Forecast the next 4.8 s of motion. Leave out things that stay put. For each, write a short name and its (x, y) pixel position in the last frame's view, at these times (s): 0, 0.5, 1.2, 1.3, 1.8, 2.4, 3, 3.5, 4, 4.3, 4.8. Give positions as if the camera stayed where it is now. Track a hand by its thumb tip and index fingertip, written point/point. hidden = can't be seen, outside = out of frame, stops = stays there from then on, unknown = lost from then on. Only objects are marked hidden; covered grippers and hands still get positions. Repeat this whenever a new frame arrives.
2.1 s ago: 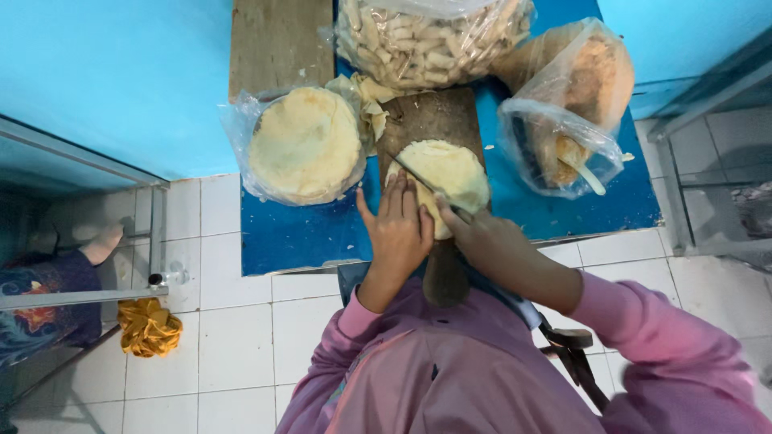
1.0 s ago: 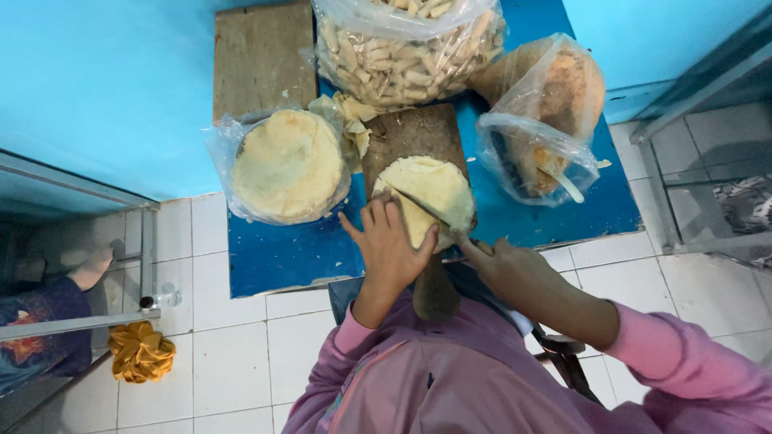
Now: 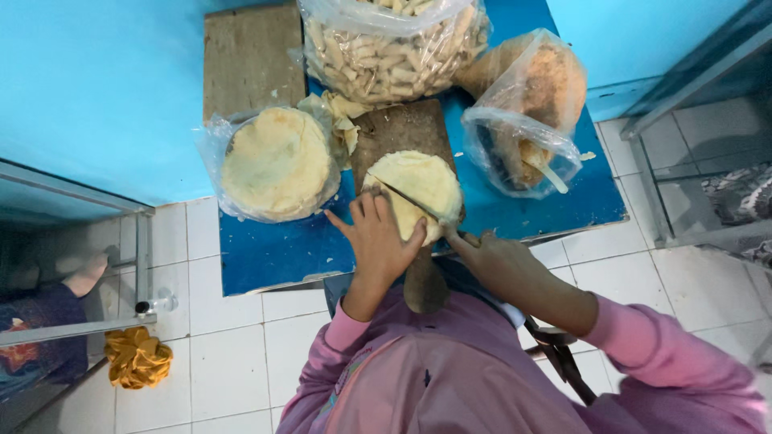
knife with wooden handle: (439, 222) (456, 231) (458, 229) (458, 230) (456, 229) (445, 226) (451, 238) (444, 226) (442, 229) (440, 223) (466, 246)
left hand: (424, 220)/(382, 195) (425, 219)/(382, 193) (432, 240)/(449, 194) (431, 238)/(447, 196) (434, 238)/(449, 191) (431, 237)/(442, 196) (429, 239)/(442, 194) (430, 240)/(443, 194) (432, 242)/(444, 195) (434, 239)/(441, 188) (436, 255)/(423, 215)
right hand: (477, 258)/(451, 223) (495, 275)/(469, 234) (505, 271)/(475, 232) (507, 271)/(475, 233) (490, 268)/(463, 229) (474, 259)/(454, 221) (485, 280)/(468, 246) (476, 264)/(450, 228) (471, 265)/(450, 233) (469, 263)/(450, 222) (508, 294)/(491, 252)

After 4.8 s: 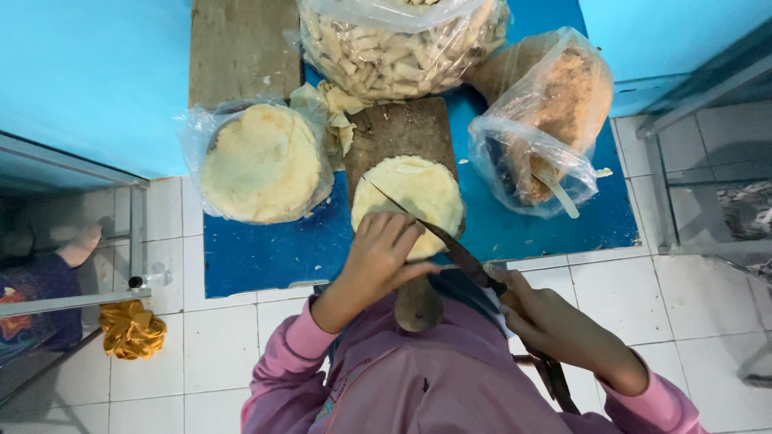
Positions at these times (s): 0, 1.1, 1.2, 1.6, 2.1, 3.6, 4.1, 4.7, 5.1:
knife with wooden handle: (464, 259) (453, 256) (451, 254) (434, 237) (427, 231) (436, 236) (422, 221) stops
left hand: (432, 270)/(421, 227) (427, 262)/(417, 239) (427, 261)/(415, 232) (425, 260)/(409, 233) (425, 261)/(408, 237) (379, 197)/(359, 186) (378, 199)/(362, 182) (381, 206)/(374, 195) (383, 207)/(376, 199)
right hand: (505, 314)/(490, 267) (499, 314)/(475, 268) (496, 316)/(472, 266) (473, 283)/(449, 241) (469, 278)/(445, 239) (466, 284)/(452, 240) (453, 265)/(436, 223) (463, 260)/(433, 221) (460, 262)/(430, 218)

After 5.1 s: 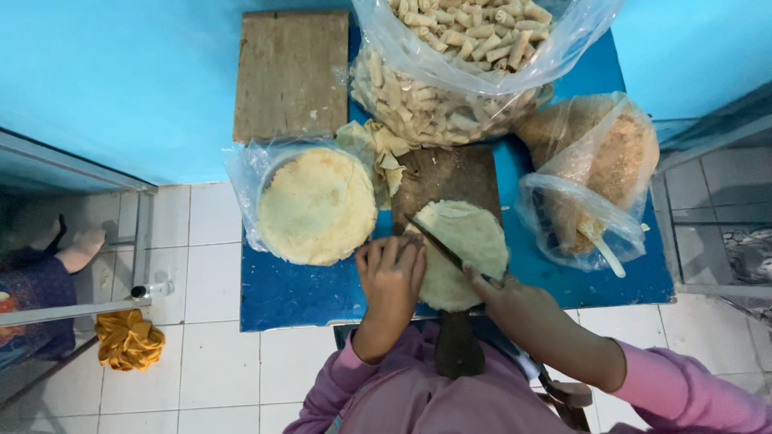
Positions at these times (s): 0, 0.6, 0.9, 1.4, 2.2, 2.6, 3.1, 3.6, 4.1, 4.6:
knife with wooden handle: (460, 263) (449, 257) (442, 253) (489, 292) (500, 296) (504, 303) (512, 306) (564, 301) (538, 276) (547, 289)
stack of pale pastry wrappers: (452, 258) (451, 258) (450, 259) (449, 261) (429, 294) (431, 294) (431, 293) (427, 291) (427, 294) (431, 303)
left hand: (424, 250)/(418, 242) (423, 253)/(418, 244) (422, 254)/(417, 245) (422, 252)/(402, 227) (422, 262)/(410, 235) (424, 264)/(413, 232) (423, 263)/(412, 232) (420, 262)/(402, 239) (419, 263)/(409, 243) (415, 283)/(408, 267)
right hand: (492, 305)/(464, 259) (483, 306)/(463, 264) (477, 297)/(458, 264) (531, 346)/(510, 302) (539, 349)/(522, 300) (548, 359)/(526, 311) (559, 363)/(528, 315) (582, 344)/(590, 299) (546, 306)/(556, 270) (451, 335)/(468, 288)

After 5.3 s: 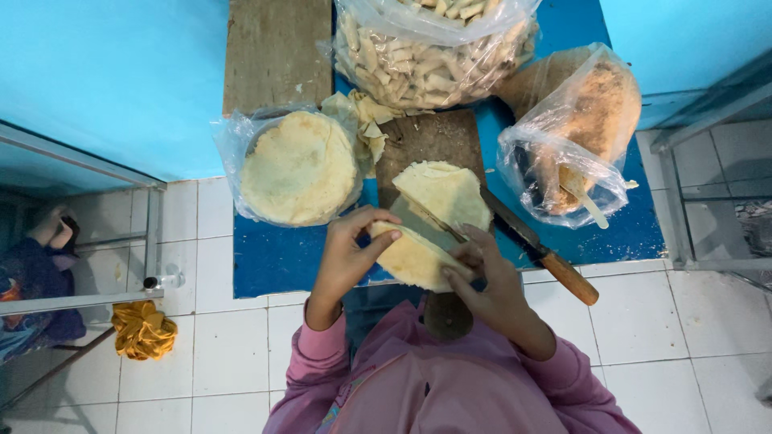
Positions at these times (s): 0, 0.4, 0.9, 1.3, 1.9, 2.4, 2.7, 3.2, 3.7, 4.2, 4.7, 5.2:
stack of pale pastry wrappers: (417, 257) (425, 238) (425, 239) (431, 237) (429, 239) (429, 239) (428, 238) (430, 247) (408, 227) (429, 241) stops
half-round stack of pale pastry wrappers: (445, 194) (445, 194) (445, 194) (451, 208) (453, 211) (454, 211) (454, 211) (462, 212) (485, 224) hidden hidden hidden
left hand: (397, 235)/(394, 223) (411, 204)/(400, 186) (409, 208)/(395, 180) (409, 208)/(392, 185) (411, 210)/(389, 182) (412, 211)/(389, 179) (411, 210)/(387, 181) (437, 225)/(413, 184) (461, 245)/(464, 226) (407, 209)/(398, 180) (404, 196)/(402, 170) (414, 204)/(403, 185)
right hand: (448, 272)/(464, 226) (450, 252)/(470, 217) (461, 222)/(461, 193) (419, 189)/(381, 157) (431, 195)/(367, 168) (436, 194)/(374, 160) (426, 194)/(366, 163) (466, 189)/(410, 142) (507, 213)/(492, 149) (471, 245)/(470, 195) (457, 254)/(468, 211) (454, 266)/(468, 222)

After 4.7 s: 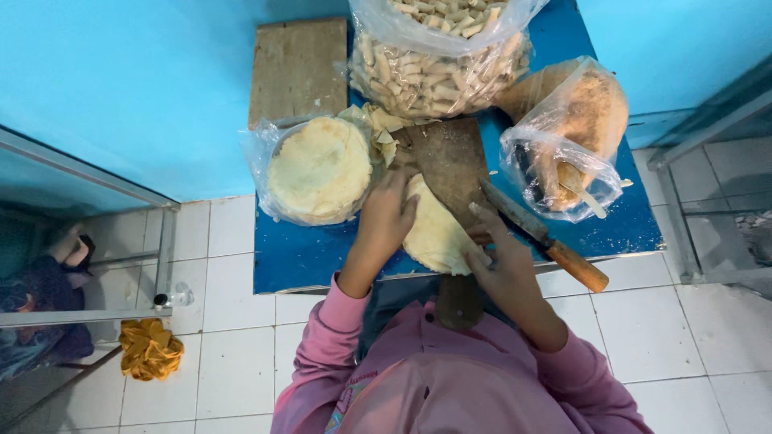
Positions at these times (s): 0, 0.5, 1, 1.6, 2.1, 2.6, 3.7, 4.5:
stack of pale pastry wrappers: (434, 233) (436, 237) (433, 242) (422, 263) (406, 297) (370, 301) (369, 296) (363, 303)
half-round stack of pale pastry wrappers: hidden hidden hidden (437, 218) (437, 218) (422, 223) (416, 228) (423, 241)
left hand: (415, 196)/(413, 171) (424, 205)/(413, 188) (417, 217)/(416, 200) (387, 264)/(400, 250) (383, 288)/(391, 274) (351, 307)/(351, 288) (352, 303)/(353, 286) (345, 309)/(345, 293)
right hand: (467, 249)/(475, 208) (464, 260)/(476, 216) (450, 281)/(448, 260) (446, 280)/(469, 240) (441, 305)/(447, 277) (452, 262)/(446, 230) (435, 239)/(429, 216) (407, 205)/(375, 185)

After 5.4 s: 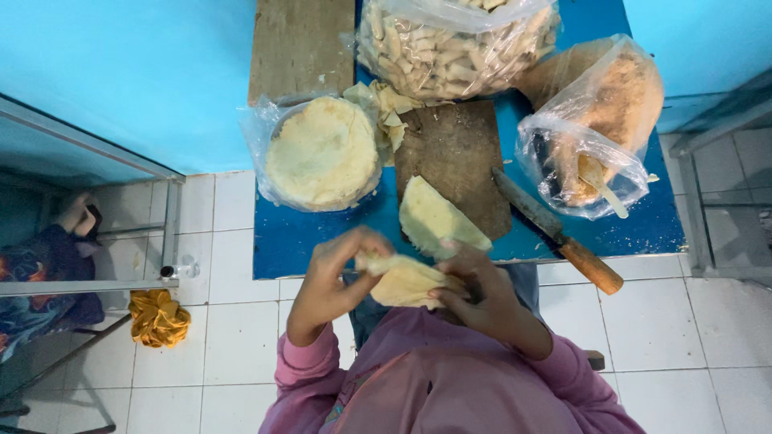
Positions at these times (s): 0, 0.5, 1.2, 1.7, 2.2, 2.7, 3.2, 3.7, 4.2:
stack of pale pastry wrappers: (407, 281) (441, 230) (445, 235) (447, 235) (447, 234) (451, 246) (454, 199) (450, 204) (452, 210)
left hand: (377, 269)/(383, 251) (424, 191)/(418, 169) (440, 216)/(444, 199) (433, 227)/(439, 199) (428, 234)/(436, 198) (419, 252)/(430, 226) (439, 192)/(437, 175) (436, 199)/(437, 183) (436, 212)/(438, 196)
right hand: (437, 293)/(451, 243) (464, 245)/(493, 197) (444, 267)/(466, 211) (451, 250)/(479, 195) (448, 253)/(479, 185) (459, 264)/(484, 190) (476, 195)/(483, 118) (457, 197)/(444, 143) (464, 205)/(452, 184)

